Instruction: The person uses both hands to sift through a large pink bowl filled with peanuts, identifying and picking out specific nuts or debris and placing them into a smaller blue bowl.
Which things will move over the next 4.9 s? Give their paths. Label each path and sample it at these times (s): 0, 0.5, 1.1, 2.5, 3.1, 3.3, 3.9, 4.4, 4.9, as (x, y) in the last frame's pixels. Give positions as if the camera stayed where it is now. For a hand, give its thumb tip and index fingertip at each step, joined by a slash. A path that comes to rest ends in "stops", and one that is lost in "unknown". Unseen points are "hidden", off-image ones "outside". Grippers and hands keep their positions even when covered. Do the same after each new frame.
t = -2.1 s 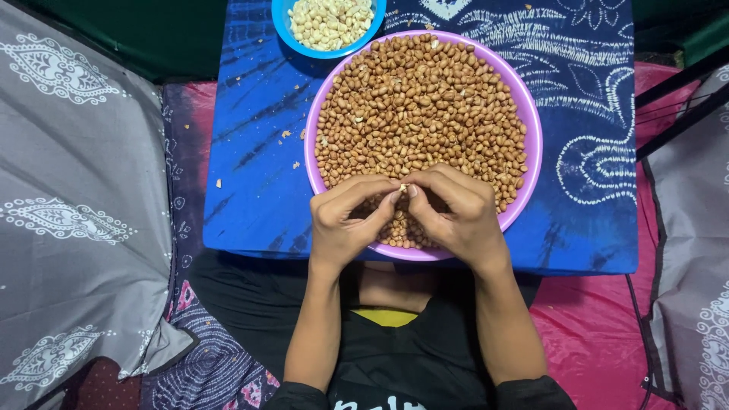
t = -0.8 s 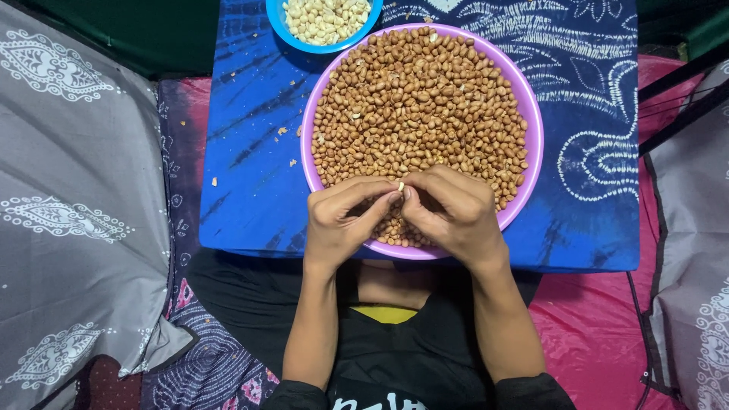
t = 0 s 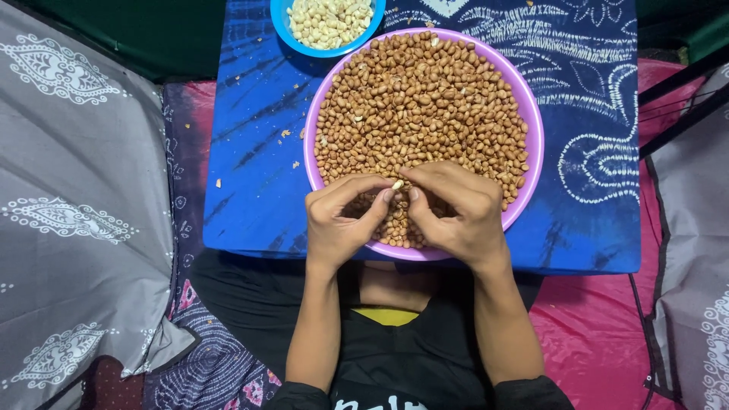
left hand: (387, 191)/(390, 188) (394, 193)/(397, 190) (399, 197)/(400, 192) (395, 189)/(399, 182) (401, 192)/(402, 192) (402, 192)/(403, 191) (403, 187)/(405, 191) (406, 190)/(408, 185) (407, 192)/(410, 192)

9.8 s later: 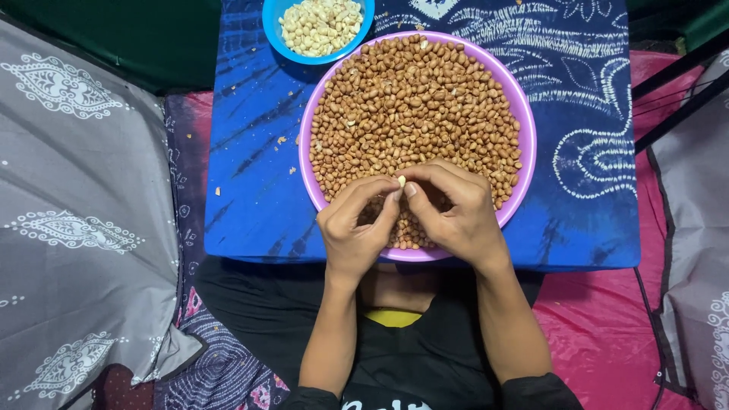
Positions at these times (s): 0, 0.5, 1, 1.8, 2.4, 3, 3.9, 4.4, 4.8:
pale peeled peanut: (401, 180) (397, 182) (378, 177) (316, 38) hidden hidden hidden hidden hidden
left hand: (395, 188)/(397, 189) (394, 186)/(395, 179) (373, 185)/(378, 173) (304, 47)/(313, 35) (354, 171)/(333, 127) (385, 172)/(375, 114) (372, 159)/(394, 147) (375, 153)/(395, 150) (327, 149)/(385, 137)
right hand: (410, 183)/(398, 180) (407, 184)/(398, 183) (412, 175)/(407, 172) (332, 42)/(326, 40) (440, 180)/(447, 120) (408, 184)/(422, 115) (442, 150)/(427, 143) (440, 159)/(428, 144) (410, 170)/(411, 166)

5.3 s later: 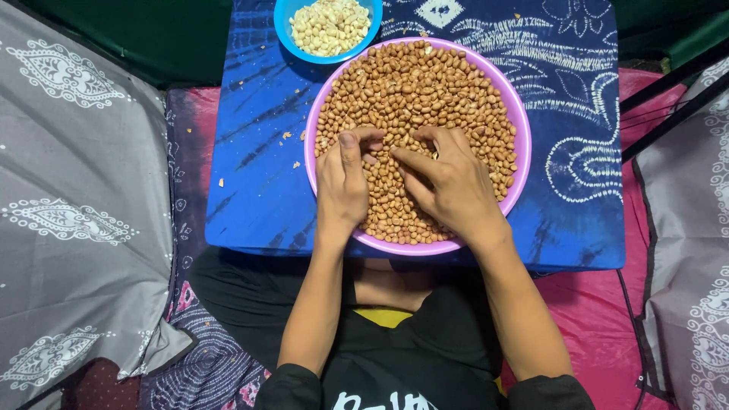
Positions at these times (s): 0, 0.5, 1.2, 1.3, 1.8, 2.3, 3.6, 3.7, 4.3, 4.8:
brown-skinned peanut: hidden hidden hidden hidden (422, 156) (422, 154) (411, 170) stops
left hand: (340, 134)/(382, 137) (345, 134)/(381, 140) (341, 138)/(388, 145) (337, 139)/(391, 151) (349, 159)/(388, 119) (355, 166)/(394, 106) (403, 175)/(411, 168) (403, 176)/(410, 170) stops
right hand: (406, 170)/(393, 158) (405, 173)/(400, 163) (426, 161)/(427, 155) (425, 163)/(424, 155) (429, 158)/(429, 151) (426, 160)/(422, 152) (421, 173)/(416, 171) (423, 172)/(416, 172) (422, 178)/(417, 173) (421, 177)/(415, 176)

